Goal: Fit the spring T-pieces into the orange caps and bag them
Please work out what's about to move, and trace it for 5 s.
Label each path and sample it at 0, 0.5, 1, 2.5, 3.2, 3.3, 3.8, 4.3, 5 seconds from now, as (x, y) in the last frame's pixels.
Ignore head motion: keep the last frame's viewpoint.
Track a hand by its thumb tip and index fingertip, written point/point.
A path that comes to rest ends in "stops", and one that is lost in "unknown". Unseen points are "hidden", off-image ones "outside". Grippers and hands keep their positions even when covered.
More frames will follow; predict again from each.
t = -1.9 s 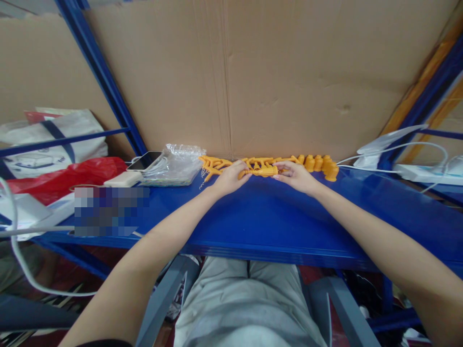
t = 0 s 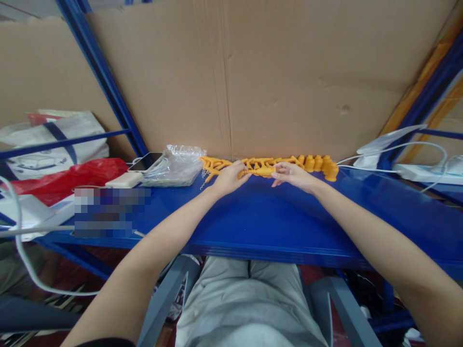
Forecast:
orange T-piece with metal spiral: (250, 172) (251, 170) (251, 170) (249, 169) (259, 148) (267, 150) hidden hidden hidden
orange plastic cap: (267, 171) (268, 170) (268, 170) (266, 168) (278, 154) (286, 154) hidden hidden hidden
left hand: (249, 174)/(247, 174) (250, 173)/(248, 173) (250, 172)/(248, 173) (249, 173)/(244, 171) (243, 166)/(248, 154) (239, 173)/(244, 167) (234, 182)/(241, 177) (236, 181)/(236, 182) (244, 187)/(242, 189)
right hand: (267, 174)/(270, 171) (268, 161)/(274, 178) (269, 160)/(272, 176) (266, 173)/(268, 167) (277, 159)/(280, 150) (283, 159)/(284, 149) (283, 169)/(272, 165) stops

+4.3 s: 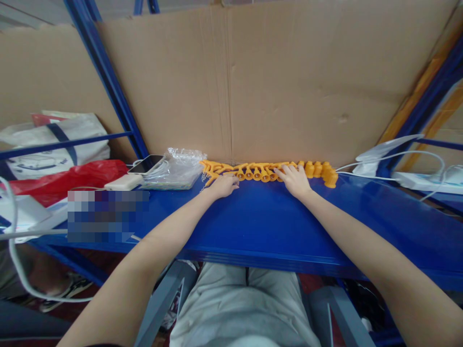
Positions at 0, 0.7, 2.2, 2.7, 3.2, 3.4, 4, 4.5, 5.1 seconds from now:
orange T-piece with metal spiral: (213, 178) (215, 180) (228, 181) (231, 184) (237, 180) (239, 179) (241, 178) (246, 177) (246, 177)
orange plastic cap: (331, 179) (331, 179) hidden (326, 183) (313, 178) (295, 177) (277, 178) (272, 176) (269, 175)
left hand: (235, 185)/(236, 187) (243, 192)/(241, 194) (222, 183)/(230, 177) (228, 184)/(234, 184) (233, 183)/(238, 181) (235, 180)/(240, 177) (237, 180)/(242, 175) (244, 180)/(246, 175) (247, 178)/(246, 173)

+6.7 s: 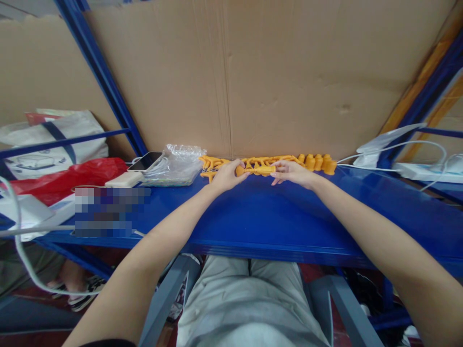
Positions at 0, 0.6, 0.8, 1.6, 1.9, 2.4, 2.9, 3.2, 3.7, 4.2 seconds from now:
right hand: (267, 175)/(266, 168) (267, 163)/(268, 176) (267, 165)/(266, 175) (267, 177)/(268, 167) (267, 177)/(267, 167) (267, 177)/(266, 168) (266, 178)/(266, 170) (265, 176)/(266, 172) (266, 164)/(268, 177) (264, 173)/(266, 171)

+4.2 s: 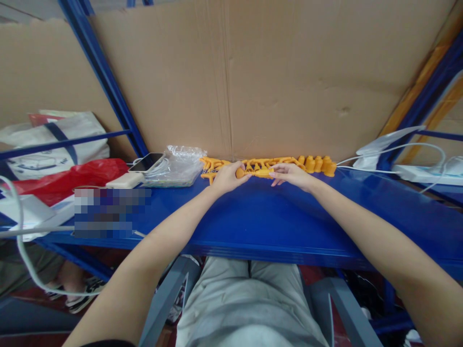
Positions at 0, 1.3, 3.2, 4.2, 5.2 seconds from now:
orange T-piece with metal spiral: (247, 173) (277, 157) hidden hidden hidden
orange plastic cap: (265, 173) (290, 161) hidden hidden hidden
orange T-piece with metal spiral: (209, 175) (209, 175) (214, 176) (230, 182) (241, 173)
orange plastic cap: (330, 169) (330, 169) hidden (320, 178) (277, 172)
left hand: (250, 175)/(244, 171) (245, 181)/(244, 184) (212, 180)/(217, 173) (224, 183)/(229, 184) (240, 177)/(241, 173)
right hand: (265, 175)/(266, 172) (286, 164)/(281, 157) unknown

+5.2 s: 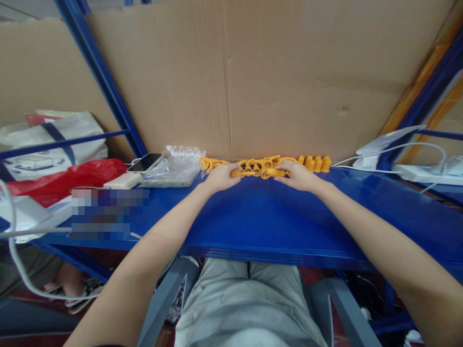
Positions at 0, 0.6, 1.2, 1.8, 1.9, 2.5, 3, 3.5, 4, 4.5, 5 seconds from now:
left hand: (239, 177)/(240, 173) (241, 176)/(242, 172) (244, 178)/(245, 172) (247, 176)/(246, 171) stops
right hand: (275, 178)/(270, 172) (272, 176)/(267, 171) (269, 176)/(262, 170) (268, 178)/(263, 168) (269, 179)/(265, 165) (270, 179)/(269, 169) (269, 179)/(268, 169) (268, 170)/(269, 175) (269, 177)/(270, 168) (267, 166)/(274, 178) (268, 179)/(265, 169)

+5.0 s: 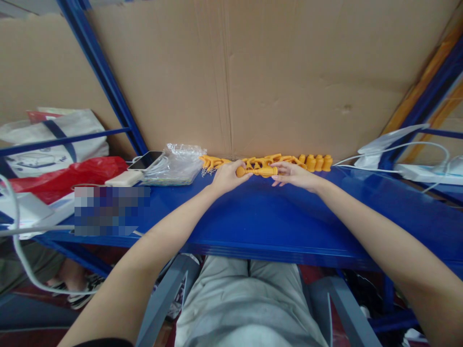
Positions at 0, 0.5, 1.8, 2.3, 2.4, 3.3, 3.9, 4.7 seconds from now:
orange T-piece with metal spiral: (247, 172) (247, 172) (248, 171) (248, 171) (249, 171) (264, 152) (256, 154) (263, 157)
orange plastic cap: (268, 172) (268, 172) (269, 170) (271, 171) (270, 171) (284, 155) (269, 162) (274, 162)
left hand: (250, 173)/(244, 170) (251, 174)/(244, 170) (252, 174)/(245, 170) (251, 174)/(246, 168) (251, 175)/(246, 168) (223, 172)/(226, 164) (216, 175)/(221, 174) (215, 171)/(216, 170)
right hand: (269, 177)/(266, 168) (269, 177)/(267, 170) (270, 159)/(274, 176) (271, 160)/(273, 177) (271, 159)/(273, 178) (277, 156)/(285, 153) (261, 161)/(260, 155) (271, 161)/(271, 155)

